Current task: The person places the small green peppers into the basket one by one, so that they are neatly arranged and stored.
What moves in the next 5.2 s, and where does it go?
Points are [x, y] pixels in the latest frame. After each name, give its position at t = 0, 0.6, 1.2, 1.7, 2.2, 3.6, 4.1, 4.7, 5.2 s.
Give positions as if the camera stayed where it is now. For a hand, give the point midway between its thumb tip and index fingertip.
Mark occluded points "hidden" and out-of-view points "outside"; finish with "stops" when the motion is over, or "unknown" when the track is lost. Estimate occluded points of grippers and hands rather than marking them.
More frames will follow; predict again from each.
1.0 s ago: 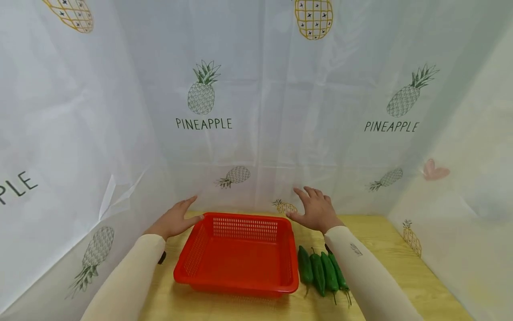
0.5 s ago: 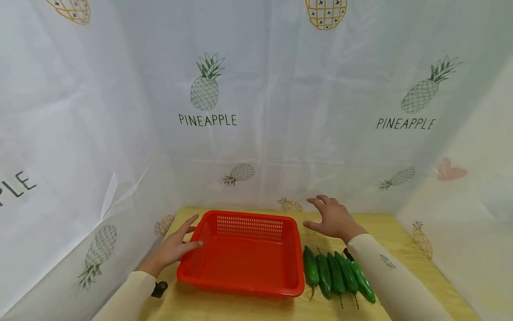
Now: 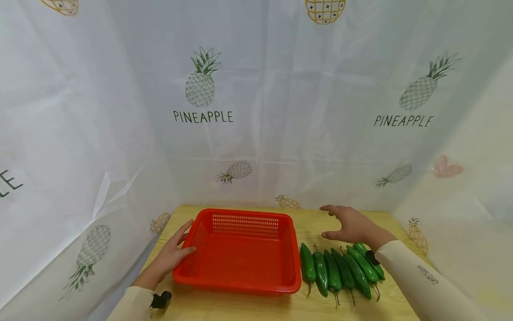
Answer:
small green pepper: [370, 259] [370, 259] [370, 259] [370, 259] [368, 257] [368, 257] [372, 250] [364, 242] [358, 237]
right hand: [324, 225] [350, 244] [372, 256] [372, 257] [369, 256] [370, 255] [375, 245] [368, 236] [361, 230]

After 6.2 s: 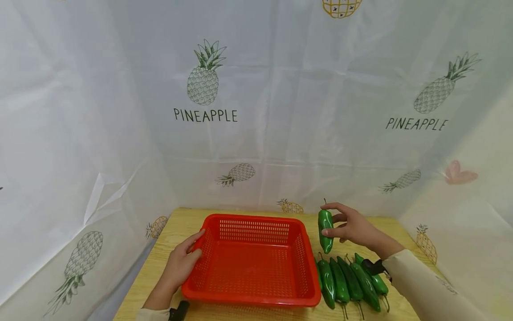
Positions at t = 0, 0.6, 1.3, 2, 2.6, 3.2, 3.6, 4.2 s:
small green pepper: [325, 231] [284, 225] [243, 230] [223, 245] [219, 257] [218, 262] [214, 266] [214, 267]
right hand: [326, 223] [284, 217] [241, 224] [221, 241] [217, 252] [217, 257] [218, 260] [217, 262]

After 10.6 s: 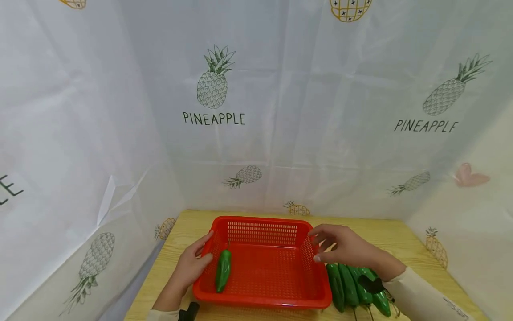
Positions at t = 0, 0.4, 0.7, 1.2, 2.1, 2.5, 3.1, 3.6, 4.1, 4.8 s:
small green pepper: [377, 292] [377, 292] [377, 292] [377, 292] [375, 292] [375, 292] [375, 289] [375, 285] [366, 274] [336, 245]
right hand: [315, 251] [351, 264] [370, 275] [372, 280] [369, 283] [368, 281] [371, 280] [370, 275] [361, 263] [331, 234]

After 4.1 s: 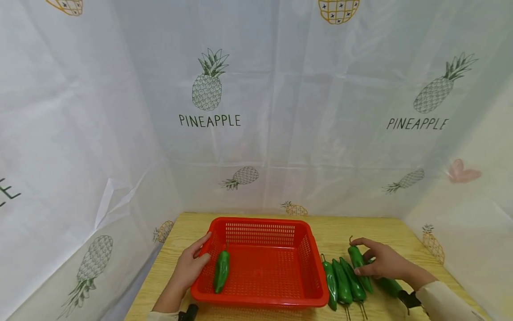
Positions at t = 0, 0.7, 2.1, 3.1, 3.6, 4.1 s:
small green pepper: [359, 267] [329, 240] [238, 232] [229, 242] [230, 249] [232, 256]
right hand: [358, 260] [327, 233] [237, 227] [227, 239] [227, 245] [229, 253]

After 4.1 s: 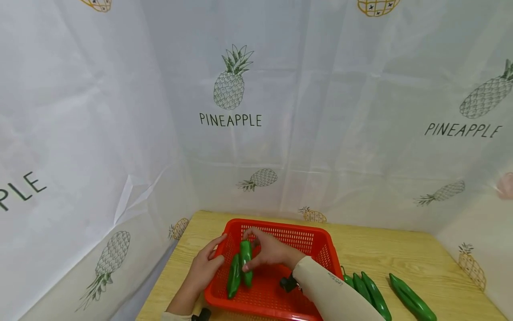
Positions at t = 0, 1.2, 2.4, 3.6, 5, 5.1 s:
small green pepper: [247, 262] [249, 271] stops
right hand: [244, 258] [248, 268] [247, 269] [248, 254] [339, 249] [348, 253]

